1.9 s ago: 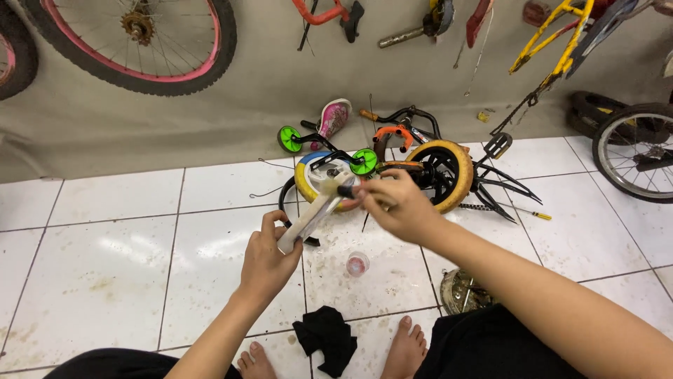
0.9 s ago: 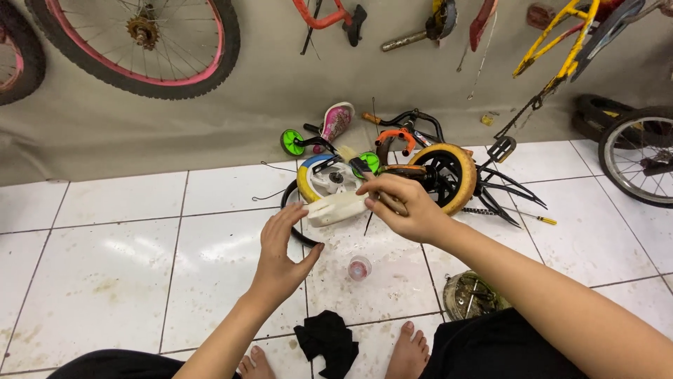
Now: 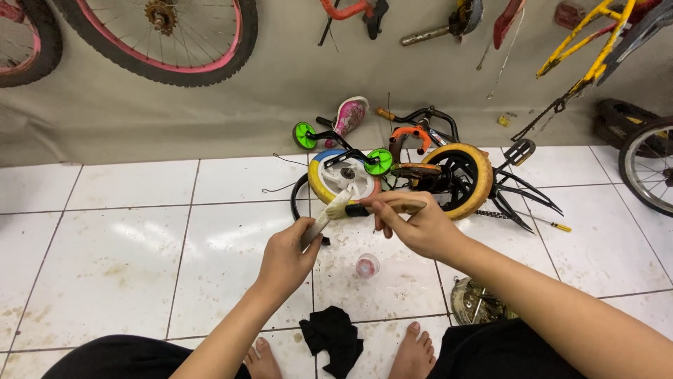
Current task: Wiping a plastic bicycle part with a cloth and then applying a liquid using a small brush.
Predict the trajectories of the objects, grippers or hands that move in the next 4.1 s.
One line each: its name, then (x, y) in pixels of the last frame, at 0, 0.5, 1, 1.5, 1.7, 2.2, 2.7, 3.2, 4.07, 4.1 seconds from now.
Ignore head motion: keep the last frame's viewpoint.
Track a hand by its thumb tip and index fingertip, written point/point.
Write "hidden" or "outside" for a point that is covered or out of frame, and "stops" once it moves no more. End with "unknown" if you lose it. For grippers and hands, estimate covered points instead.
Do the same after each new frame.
white plastic chain guard with blue cartoon print: (324, 219) (321, 225) (324, 224) (322, 229) (320, 233) (330, 222) (331, 216) (325, 214) (349, 257) (350, 258)
small wooden-handled brush: (374, 208) (379, 199) (384, 199) (388, 204) (381, 206) (400, 188) (402, 181) (412, 176) (398, 187) (398, 190)
left hand: (319, 239)/(317, 226) (315, 241)/(318, 226) (317, 242)/(319, 227) (320, 243)/(321, 227) (322, 243)/(324, 227) (323, 243)/(323, 229) (322, 238)/(320, 228) (319, 233)/(314, 227) (335, 245)/(331, 233) (337, 247)/(334, 235)
right hand: (374, 203)/(360, 203) (380, 195)/(369, 200) (384, 192)/(373, 200) (390, 195)/(375, 201) (383, 196)/(372, 208) (401, 181)/(394, 190) (407, 172)/(394, 179) (415, 163)/(401, 171) (390, 184)/(374, 178) (388, 185)/(371, 182)

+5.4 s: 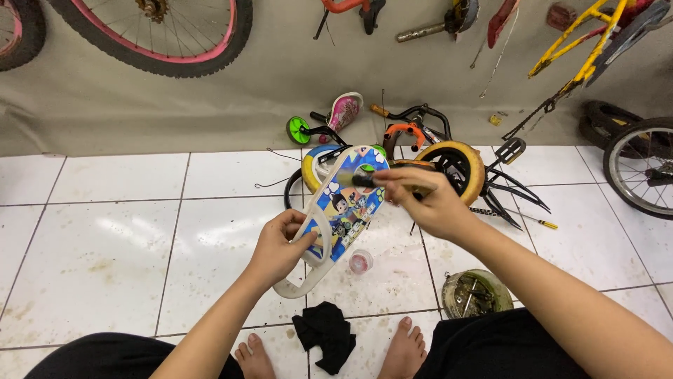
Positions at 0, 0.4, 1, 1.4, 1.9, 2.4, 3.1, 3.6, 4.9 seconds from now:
white plastic chain guard with blue cartoon print: (336, 218) (339, 221) (336, 219) (335, 217) (336, 218) (331, 208) (304, 187) (309, 186) (308, 182)
small wooden-handled brush: (383, 184) (403, 164) (402, 161) (361, 218) (382, 184) (383, 184) (343, 251) (338, 266) (339, 256)
left hand: (316, 236)/(314, 226) (318, 238)/(316, 226) (317, 239)/(312, 229) (312, 235)/(307, 224) (313, 236)/(307, 224) (308, 227)/(301, 215) (287, 208)/(279, 200) (292, 209)/(282, 202) (294, 212)/(289, 202)
right hand: (387, 184)/(375, 174) (398, 168)/(391, 161) (401, 160)/(395, 156) (362, 221)/(351, 218) (385, 191)/(372, 181) (382, 190)/(373, 182) (348, 257)/(336, 252) (342, 273)/(329, 268) (344, 261)/(334, 259)

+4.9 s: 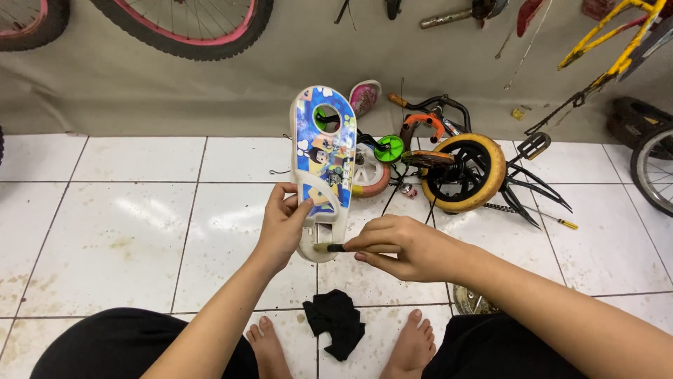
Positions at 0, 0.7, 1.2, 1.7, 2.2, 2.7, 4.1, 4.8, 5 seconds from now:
white plastic chain guard with blue cartoon print: (323, 172) (320, 172) (317, 172) (336, 193) (344, 199) (348, 208) (338, 191) (340, 196) (351, 202)
small wooden-handled brush: (354, 248) (349, 239) (376, 223) (393, 187) (378, 207) (386, 190) (424, 164) (402, 183) (439, 147)
left hand: (309, 202)/(303, 192) (308, 201)/(302, 193) (306, 201)/(299, 191) (309, 215)/(307, 204) (322, 223)/(313, 210) (329, 231)/(321, 218) (317, 216)/(306, 205) (319, 221)/(308, 208) (323, 228)/(314, 214)
right hand: (359, 254)/(349, 251) (354, 249)/(345, 243) (375, 223)/(369, 225) (395, 186)/(387, 181) (383, 208)/(372, 203) (387, 190)/(379, 184) (422, 164)/(415, 159) (407, 181)/(400, 179) (435, 148)/(431, 140)

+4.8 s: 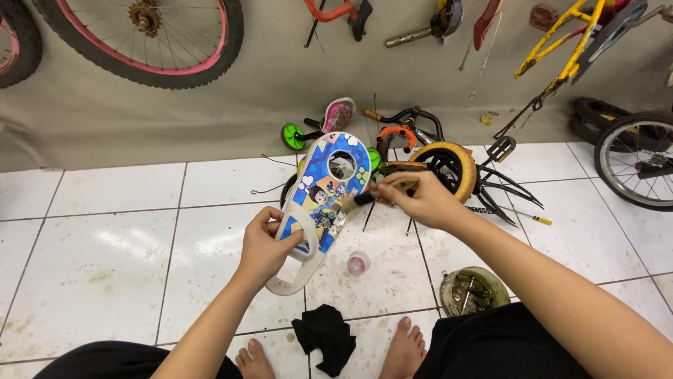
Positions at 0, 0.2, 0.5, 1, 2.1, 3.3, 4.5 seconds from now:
white plastic chain guard with blue cartoon print: (321, 210) (332, 214) (331, 220) (334, 220) (330, 220) (286, 189) (297, 192)
small wooden-handled brush: (377, 193) (408, 157) (377, 175) (393, 164) (365, 182) (340, 253) (328, 247)
left hand: (302, 236)/(290, 224) (306, 242)/(297, 228) (309, 244)/(300, 230) (313, 245)/(304, 231) (311, 242)/(300, 228) (282, 215)/(267, 209) (286, 216)/(280, 207)
right hand: (381, 191)/(376, 189) (405, 158)/(401, 151) (381, 176)/(372, 170) (393, 164)/(386, 157) (370, 189)/(360, 179) (345, 257)/(336, 254) (332, 252)/(321, 250)

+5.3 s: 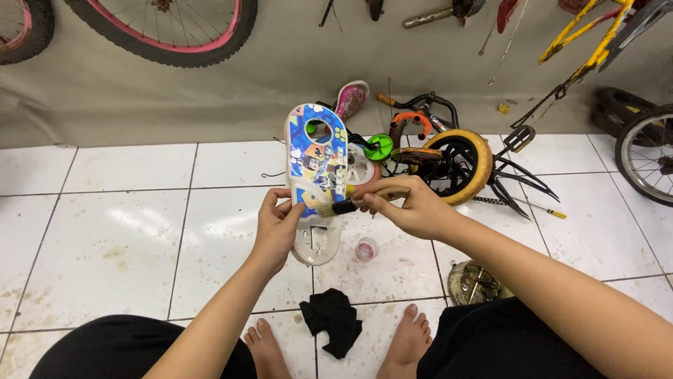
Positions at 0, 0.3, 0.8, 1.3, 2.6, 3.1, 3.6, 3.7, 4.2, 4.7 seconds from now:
white plastic chain guard with blue cartoon print: (317, 181) (329, 197) (335, 201) (335, 200) (337, 170) (341, 186) (339, 171) (342, 170) (335, 185) (332, 184)
small wooden-handled brush: (361, 201) (365, 199) (358, 206) (360, 193) (357, 205) (368, 188) (370, 186) (372, 180) (372, 190) (364, 210)
left hand: (302, 206)/(296, 195) (311, 210)/(308, 200) (319, 241)/(318, 200) (318, 239)/(317, 201) (316, 235)/(311, 184) (321, 240)/(325, 197) (308, 235)/(324, 202) (308, 235)/(327, 202) (306, 233)/(311, 194) (304, 230)/(303, 190)
right hand: (366, 197)/(355, 199) (371, 192)/(362, 194) (366, 202)/(354, 202) (361, 195)/(353, 190) (360, 208)/(352, 203) (374, 188)/(363, 186) (375, 189)/(363, 182) (376, 186)/(367, 178) (374, 191)/(364, 188) (368, 206)/(358, 204)

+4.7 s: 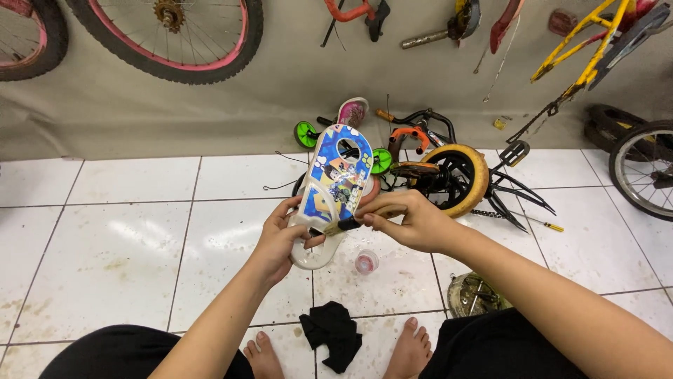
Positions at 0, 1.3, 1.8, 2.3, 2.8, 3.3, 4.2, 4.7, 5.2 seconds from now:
white plastic chain guard with blue cartoon print: (332, 194) (321, 194) (328, 198) (300, 202) (297, 192) (315, 219) (336, 220) (342, 215) (345, 204)
small wooden-handled brush: (363, 219) (362, 223) (362, 217) (395, 208) (397, 276) (397, 263) (371, 199) (383, 164) (377, 186)
left hand: (305, 239)/(304, 200) (300, 236)/(293, 201) (298, 237)/(296, 203) (279, 244)/(272, 208) (276, 236)/(276, 205) (281, 237)/(286, 224) (318, 232)/(307, 226) (327, 241)/(313, 235) (334, 257)/(331, 249)
right hand: (367, 215)/(357, 213) (364, 224)/(356, 223) (365, 218)/(357, 216) (397, 203)/(391, 207) (398, 274)/(395, 279) (399, 268)/(397, 269) (373, 193)/(368, 197) (385, 168)/(379, 163) (379, 191)/(375, 186)

